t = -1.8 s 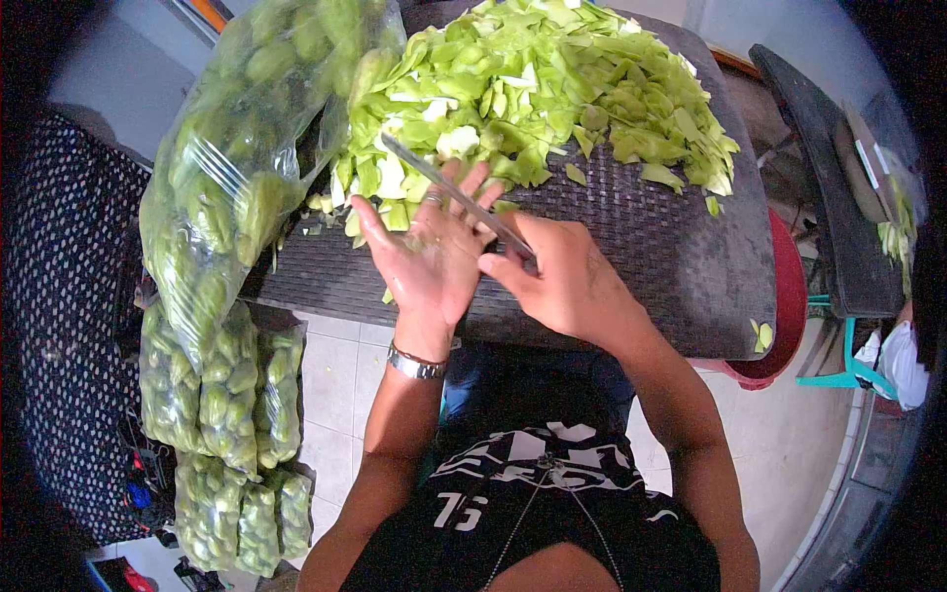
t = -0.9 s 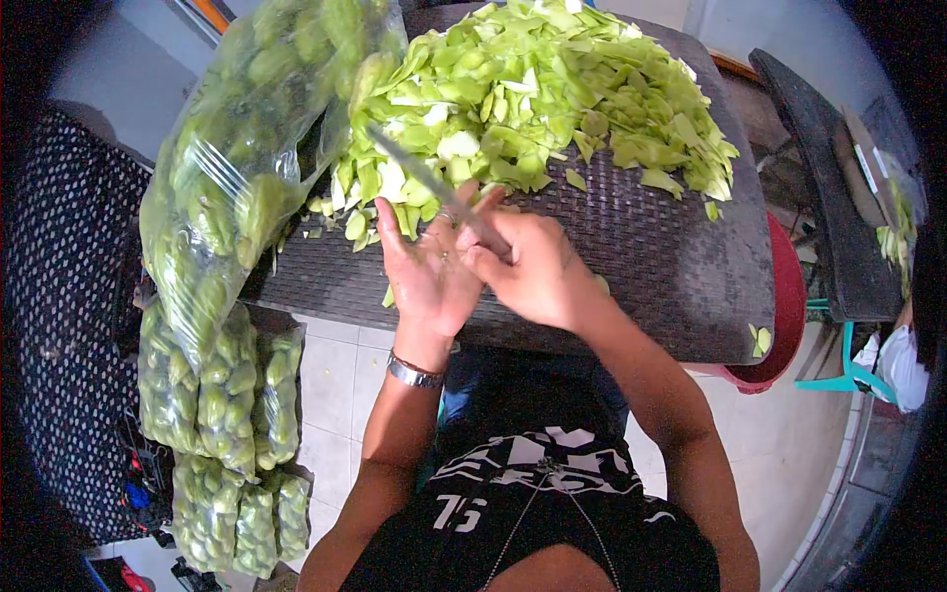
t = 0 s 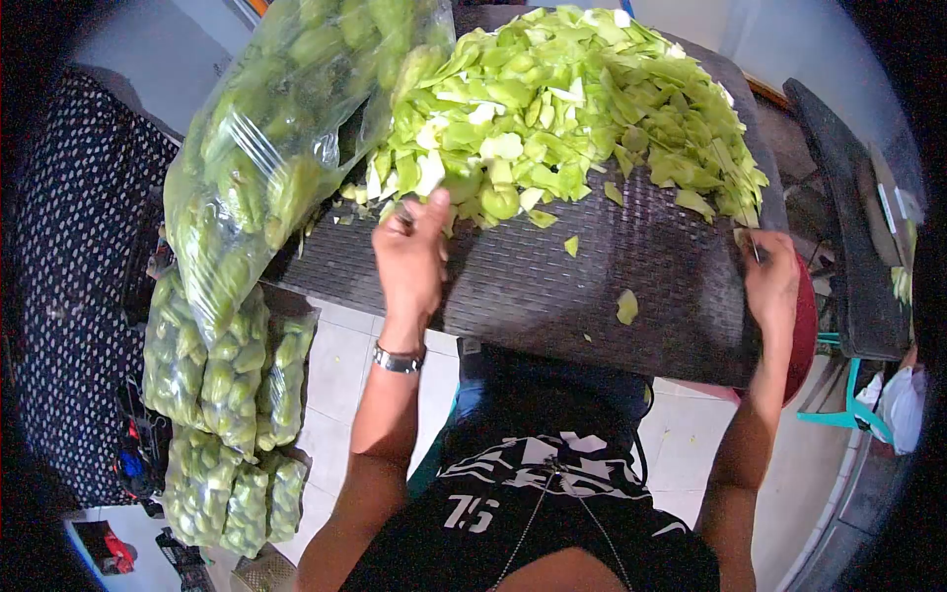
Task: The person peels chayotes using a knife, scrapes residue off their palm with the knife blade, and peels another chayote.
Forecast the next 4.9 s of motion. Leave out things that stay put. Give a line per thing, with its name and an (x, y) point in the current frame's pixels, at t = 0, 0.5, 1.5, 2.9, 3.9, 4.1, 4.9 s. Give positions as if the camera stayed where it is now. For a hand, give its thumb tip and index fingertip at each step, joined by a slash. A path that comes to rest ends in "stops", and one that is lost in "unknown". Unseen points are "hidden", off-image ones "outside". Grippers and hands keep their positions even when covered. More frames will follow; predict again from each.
wide-bladed knife with black handle: (752, 244) (745, 273) (704, 268) (690, 276) (691, 275) (691, 275) (742, 262)
left hand: (440, 194)/(440, 224) (360, 130)/(359, 126) (356, 12)/(361, 7) (343, 38)/(349, 35) (361, 61)/(364, 60) (359, 60)/(358, 59) (355, 56)/(359, 52)
right hand: (755, 249)/(756, 227) (743, 290)/(749, 280) (716, 304)/(731, 280) (709, 299)/(721, 273) (705, 305)/(720, 272) (704, 307)/(721, 273) (725, 281)/(706, 265)

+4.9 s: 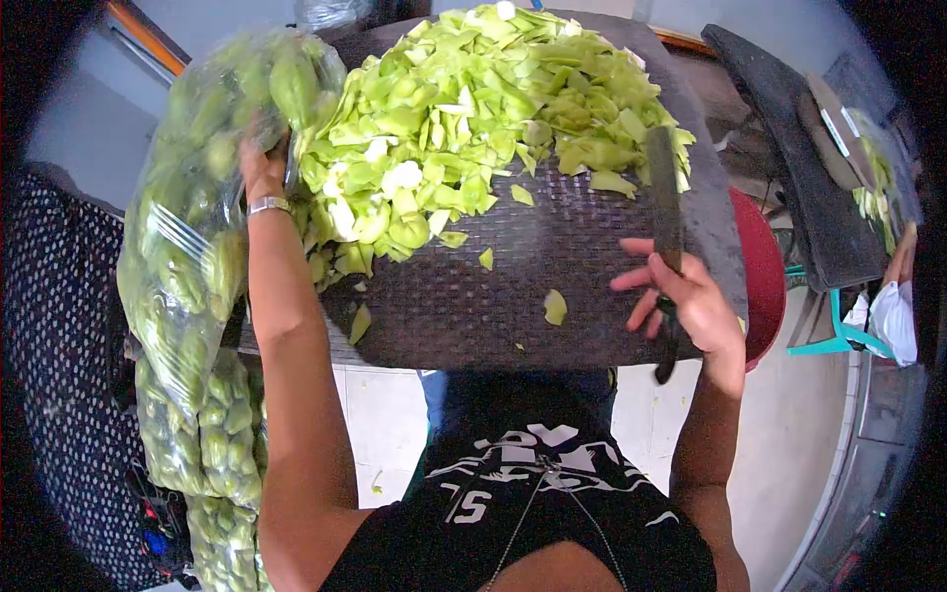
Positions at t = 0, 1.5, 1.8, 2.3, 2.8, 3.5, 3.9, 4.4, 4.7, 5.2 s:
wide-bladed knife with black handle: (666, 237) (652, 269) (650, 268) (648, 267) (646, 268) (569, 256) (523, 298) (525, 314) (519, 324) (629, 228)
green chayote: (262, 133) (262, 132) (261, 144) (276, 197) (316, 166) (475, 249) (515, 264) (516, 272) (514, 274) (484, 289)
left hand: (257, 116)/(261, 110) (256, 120)/(261, 111) (259, 122)/(261, 121) (268, 192)/(286, 183) (266, 228)/(336, 157) (506, 279)/(478, 207) (546, 333)/(511, 229) (538, 313)/(528, 241) (538, 307)/(512, 242) (453, 256)/(506, 253)
right hand: (648, 262)/(628, 248) (659, 261)/(607, 268) (659, 260)/(607, 268) (654, 258)/(604, 272) (652, 257)/(606, 271) (560, 303)/(613, 282) (519, 341)/(581, 283) (519, 355)/(580, 285) (517, 351)/(573, 287) (618, 206)/(638, 261)

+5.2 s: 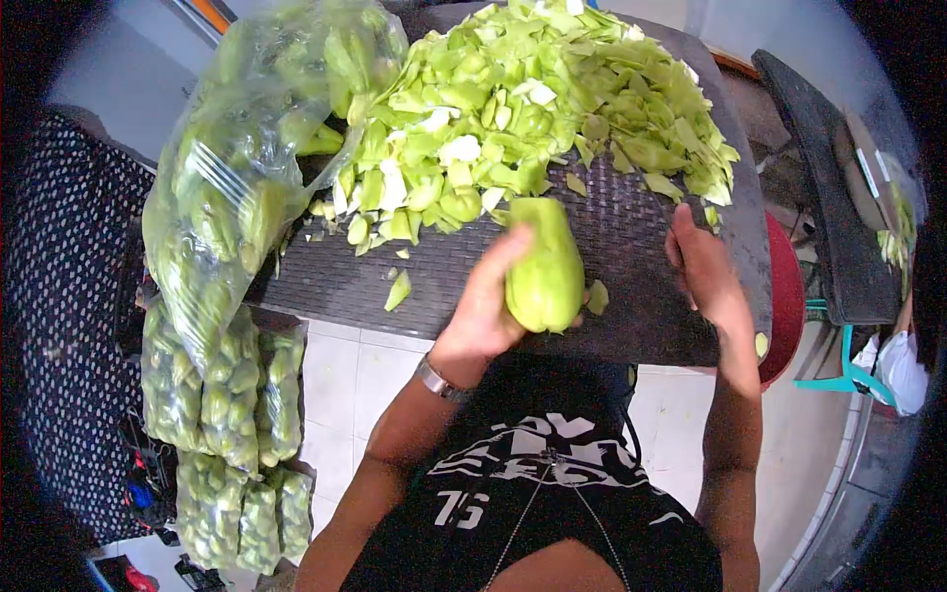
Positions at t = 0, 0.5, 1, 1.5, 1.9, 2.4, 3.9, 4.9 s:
wide-bladed knife with black handle: (679, 229) (684, 237) (632, 248) (588, 316) (583, 337) (574, 268) (605, 259) (568, 299)
green chayote: (543, 266) (535, 256) (554, 259) (574, 273) (574, 272) (572, 293) (564, 303) (547, 267)
left hand: (521, 228)/(564, 235) (481, 226)/(562, 201) (527, 232)/(569, 223) (539, 259)/(581, 245) (573, 322)/(580, 220) (567, 321)/(588, 283) (556, 357)/(589, 292) (562, 313)/(545, 228)
right hand: (673, 206)/(683, 263) (685, 214)/(684, 271) (639, 277)/(673, 290) (587, 353)/(645, 306) (582, 369)/(636, 305) (590, 302)/(634, 277) (610, 302)/(655, 267) (578, 337)/(635, 286)

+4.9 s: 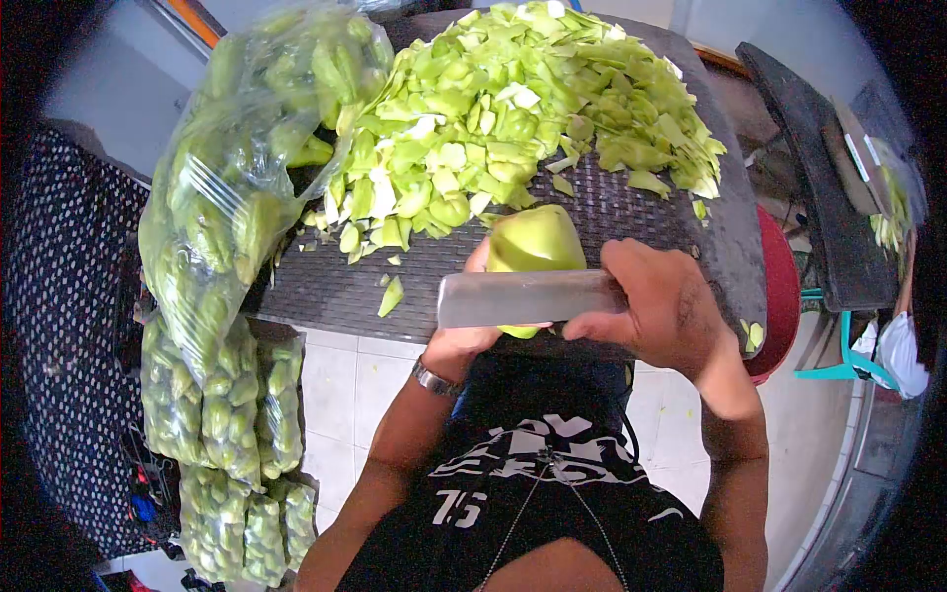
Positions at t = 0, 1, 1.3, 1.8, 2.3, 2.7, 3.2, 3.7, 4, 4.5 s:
wide-bladed knife with black handle: (555, 296) (605, 225) (619, 192) (638, 215) (625, 216) (544, 303) (624, 186) (558, 250) (537, 304) (547, 306)
green chayote: (534, 266) (543, 293) (532, 269) (532, 253) (508, 246) (531, 260) (540, 297) (509, 258) (530, 264) (532, 271)
left hand: (551, 311)/(532, 228) (563, 358)/(545, 246) (558, 311)/(543, 239) (517, 262)/(528, 215) (514, 276)/(526, 215) (553, 292)/(524, 210) (554, 360)/(540, 241) (454, 226)/(525, 220) (475, 227)/(533, 221) (494, 265)/(513, 224)
right hand: (566, 333)/(621, 280) (617, 250)/(664, 249) (639, 215)/(665, 248) (644, 224)/(650, 255) (638, 252)/(657, 271) (557, 340)/(615, 285) (641, 205)/(671, 227) (577, 278)/(622, 276) (540, 342)/(604, 297) (548, 342)/(606, 293)

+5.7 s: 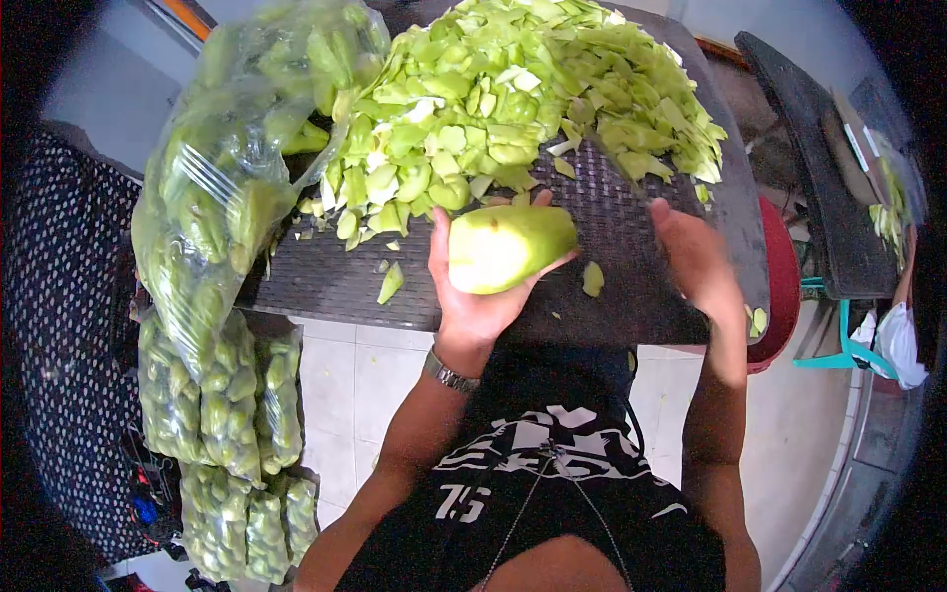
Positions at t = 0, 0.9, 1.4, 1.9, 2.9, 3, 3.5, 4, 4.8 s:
wide-bladed knife with black handle: (629, 178) (567, 280) (561, 277) (553, 276) (544, 303) (540, 310) (558, 294) (575, 205) (541, 293)
green chayote: (507, 247) (558, 255) (553, 268) (537, 257) (535, 254) (539, 254) (542, 275) (525, 279) (536, 249)
left hand: (431, 212)/(512, 186) (509, 241)/(553, 225) (506, 261)/(545, 234) (480, 240)/(542, 228) (495, 230)/(542, 210) (496, 224)/(547, 208) (496, 240)/(549, 227) (476, 236)/(547, 230) (495, 209)/(542, 205)
right hand: (656, 211)/(663, 239) (570, 315)/(613, 194) (581, 296)/(608, 197) (570, 302)/(601, 197) (549, 335)/(593, 217) (545, 346)/(590, 221) (565, 331)/(595, 216) (598, 230)/(614, 168) (557, 336)/(601, 288)

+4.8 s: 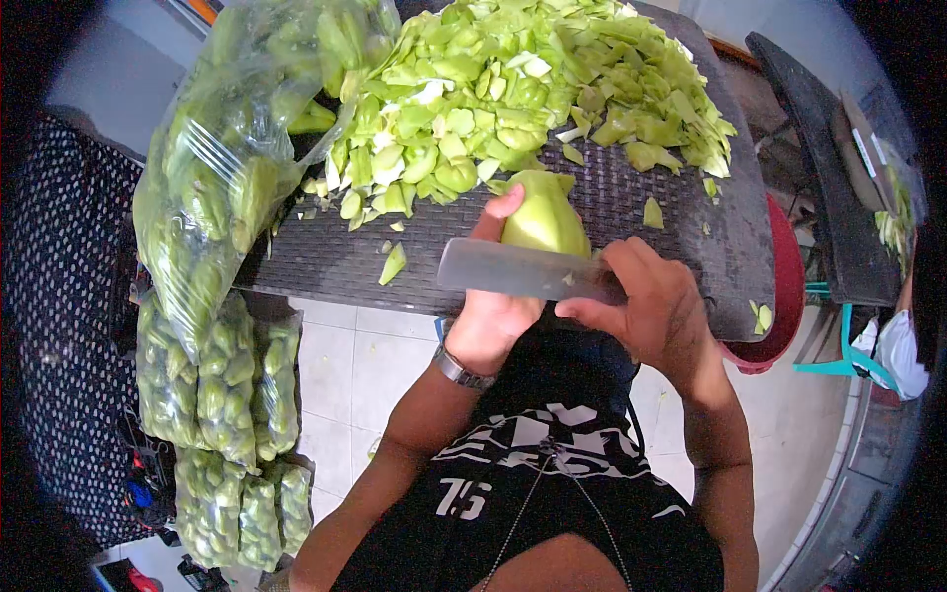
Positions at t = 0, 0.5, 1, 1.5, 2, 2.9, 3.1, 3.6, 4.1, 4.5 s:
wide-bladed knife with black handle: (547, 275) (562, 267) (576, 235) (555, 284) (601, 193) (551, 264) (584, 235) (648, 156) (533, 281) (552, 281)
green chayote: (543, 231) (543, 235) (546, 230) (547, 227) (555, 254) (555, 221) (543, 232) (524, 227) (537, 221) (535, 220)
left hand: (503, 189)/(551, 187) (501, 193)/(551, 191) (498, 190)/(552, 178) (511, 192)/(568, 187) (522, 211)/(587, 212) (510, 187)/(565, 187) (500, 190)/(557, 201) (475, 186)/(541, 185) (497, 184)/(555, 194) (497, 182)/(553, 183)
right hand: (563, 319)/(609, 272) (576, 305)/(616, 266) (602, 279)/(631, 265) (573, 314)/(611, 267) (618, 234)/(643, 230) (569, 299)/(614, 255) (605, 267)/(649, 240) (670, 188)/(690, 229) (546, 325)/(589, 261) (569, 314)/(608, 265)

